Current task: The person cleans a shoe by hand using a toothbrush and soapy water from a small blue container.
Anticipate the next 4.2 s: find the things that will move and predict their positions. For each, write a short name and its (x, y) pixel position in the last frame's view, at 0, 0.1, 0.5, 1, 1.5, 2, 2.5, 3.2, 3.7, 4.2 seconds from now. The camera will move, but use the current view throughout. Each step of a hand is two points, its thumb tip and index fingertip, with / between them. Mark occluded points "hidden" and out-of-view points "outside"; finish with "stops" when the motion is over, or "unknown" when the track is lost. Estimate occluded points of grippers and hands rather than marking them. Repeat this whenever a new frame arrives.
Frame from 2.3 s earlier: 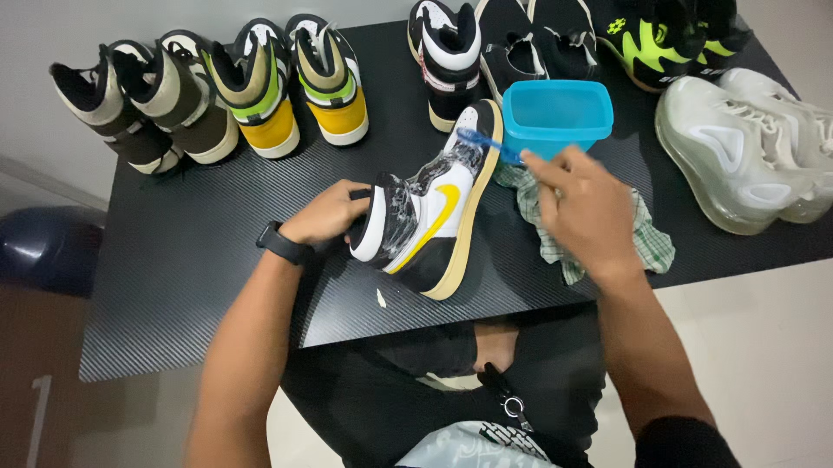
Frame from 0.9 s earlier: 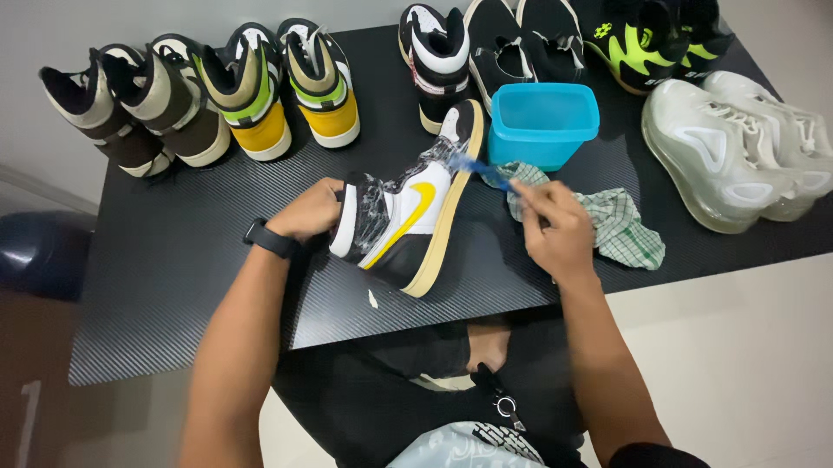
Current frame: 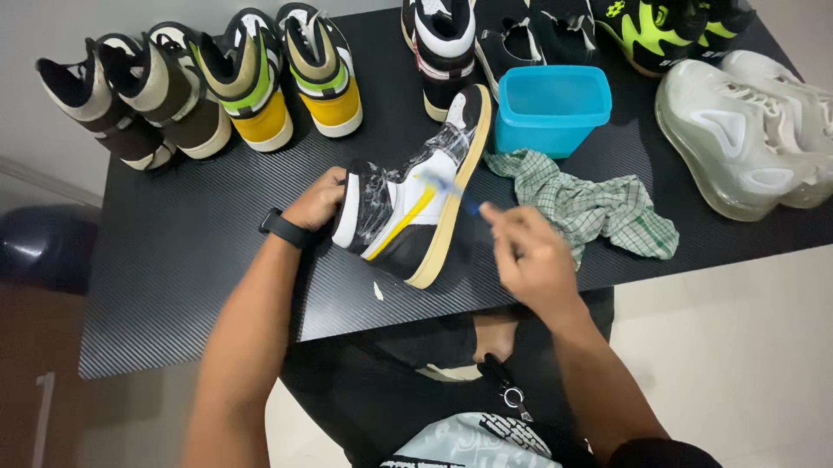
blue toothbrush: (467, 204) (488, 177) (480, 186) (485, 174) (472, 168) (449, 185) (433, 218) (475, 197) (460, 202) (458, 187)
right hand: (506, 235)/(484, 219) (520, 216)/(504, 194) (519, 214)/(493, 192) (517, 212)/(499, 193) (509, 198)/(486, 178) (484, 221)/(463, 203) (473, 246)/(450, 228) (514, 232)/(494, 212) (496, 235)/(478, 215) (505, 211)/(478, 197)

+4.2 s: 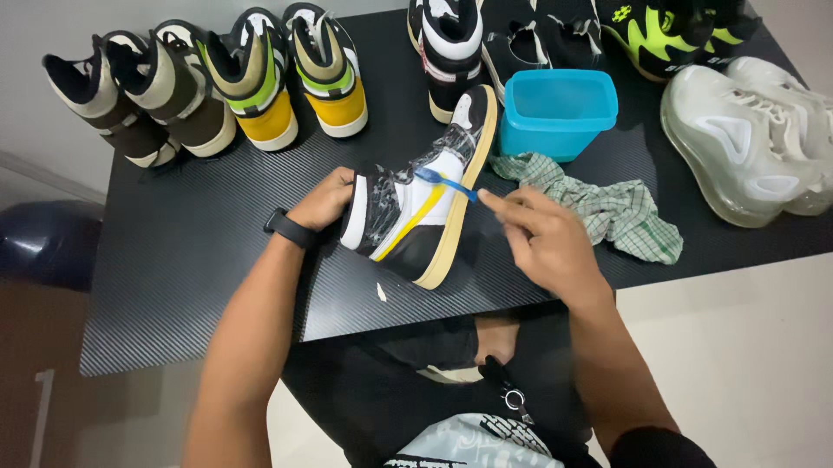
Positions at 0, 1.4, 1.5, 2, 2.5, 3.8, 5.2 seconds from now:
blue toothbrush: (463, 191) (485, 221) (490, 209) (481, 208) (472, 204) (446, 224) (602, 100)
right hand: (510, 216)/(483, 202) (532, 235)/(503, 219) (535, 235)/(507, 216) (526, 233)/(500, 214) (518, 237)/(492, 217) (498, 242)/(465, 231) (632, 140)/(619, 113)

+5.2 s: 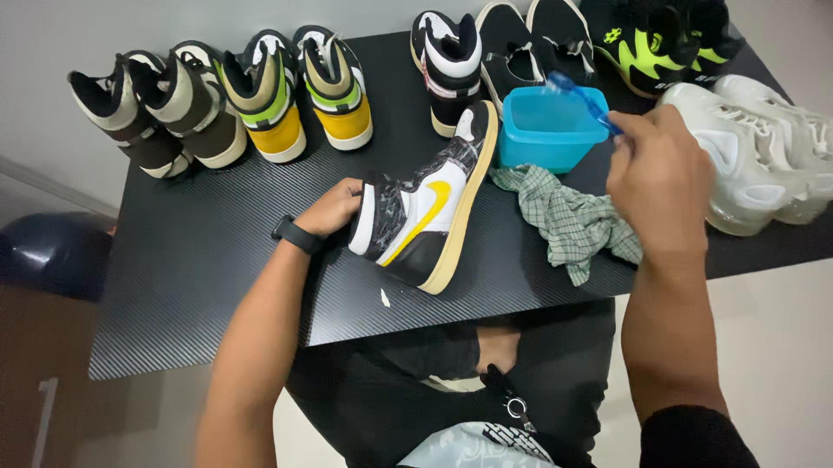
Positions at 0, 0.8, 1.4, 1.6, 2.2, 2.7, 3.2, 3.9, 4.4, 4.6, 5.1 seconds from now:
blue toothbrush: (596, 110) (566, 144) (428, 233) (434, 203) (421, 187) (414, 195) (431, 215) (445, 226) (446, 195) (438, 194) (413, 190)
left hand: (382, 210)/(390, 214) (389, 203)/(390, 210) stops
right hand: (625, 148)/(612, 122) (593, 187)/(579, 161) (477, 244)/(448, 233) (477, 227)/(450, 215) (465, 214)/(438, 202) (462, 219)/(434, 207) (477, 237)/(449, 224) (490, 240)/(464, 229) (490, 215)/(465, 207) (476, 211)/(461, 218) (460, 203)/(432, 196)

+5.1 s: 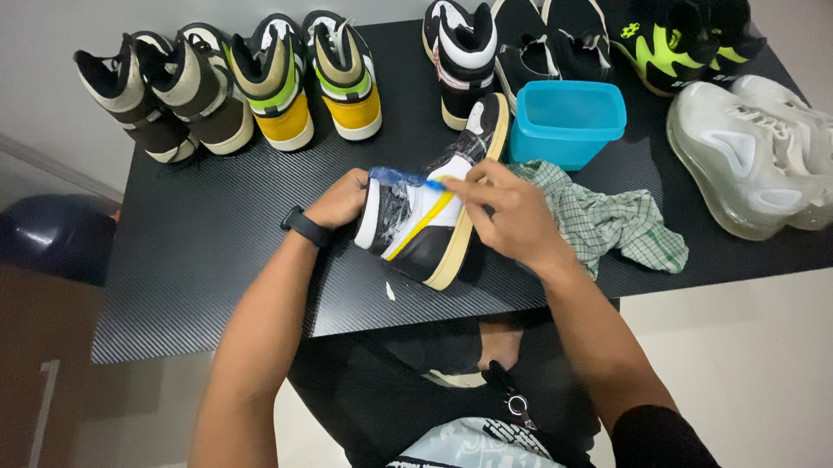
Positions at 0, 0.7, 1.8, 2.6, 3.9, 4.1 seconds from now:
blue toothbrush: (424, 183) (413, 221) (438, 202) (439, 237) (450, 251) (457, 240)
right hand: (472, 198)/(443, 190) (456, 239)/(431, 224) (481, 222)/(461, 211) (486, 251)/(461, 237) (501, 259)/(472, 250) (507, 257)/(480, 247)

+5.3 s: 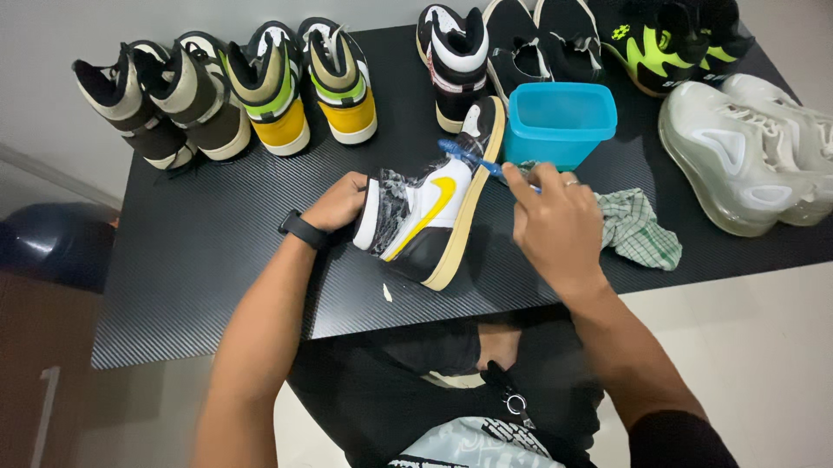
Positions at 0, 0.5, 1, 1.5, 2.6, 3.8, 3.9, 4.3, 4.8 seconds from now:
blue toothbrush: (488, 165) (503, 147) (508, 148) (514, 165) (511, 161) (490, 182) (471, 195) (491, 173) (448, 211)
right hand: (529, 197)/(506, 177) (544, 176)/(525, 161) (553, 182)/(529, 167) (552, 199)/(535, 179) (552, 199)/(533, 179) (521, 218)/(505, 197) (506, 228)/(486, 208) (522, 205)/(511, 190) (483, 235)/(465, 224)

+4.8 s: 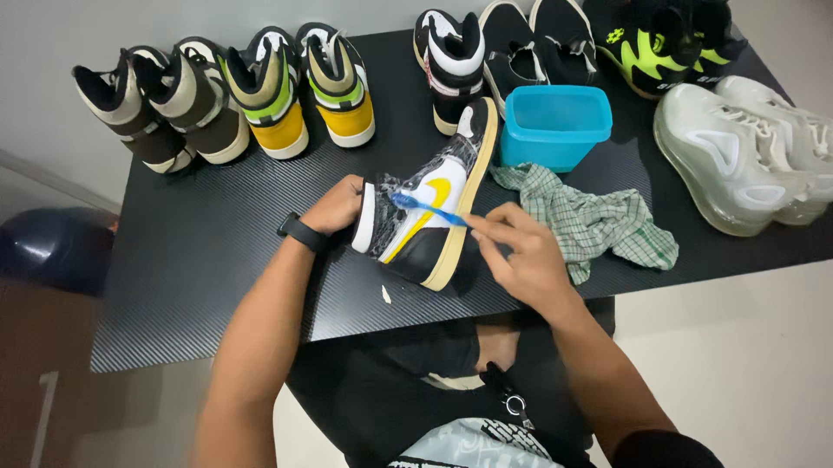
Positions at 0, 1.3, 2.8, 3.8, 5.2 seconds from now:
blue toothbrush: (445, 214) (446, 240) (485, 174) (511, 200) (472, 225)
right hand: (480, 237)/(462, 226) (490, 266)/(468, 254) (524, 206)/(500, 189) (540, 230)/(526, 212) (509, 254)/(492, 238)

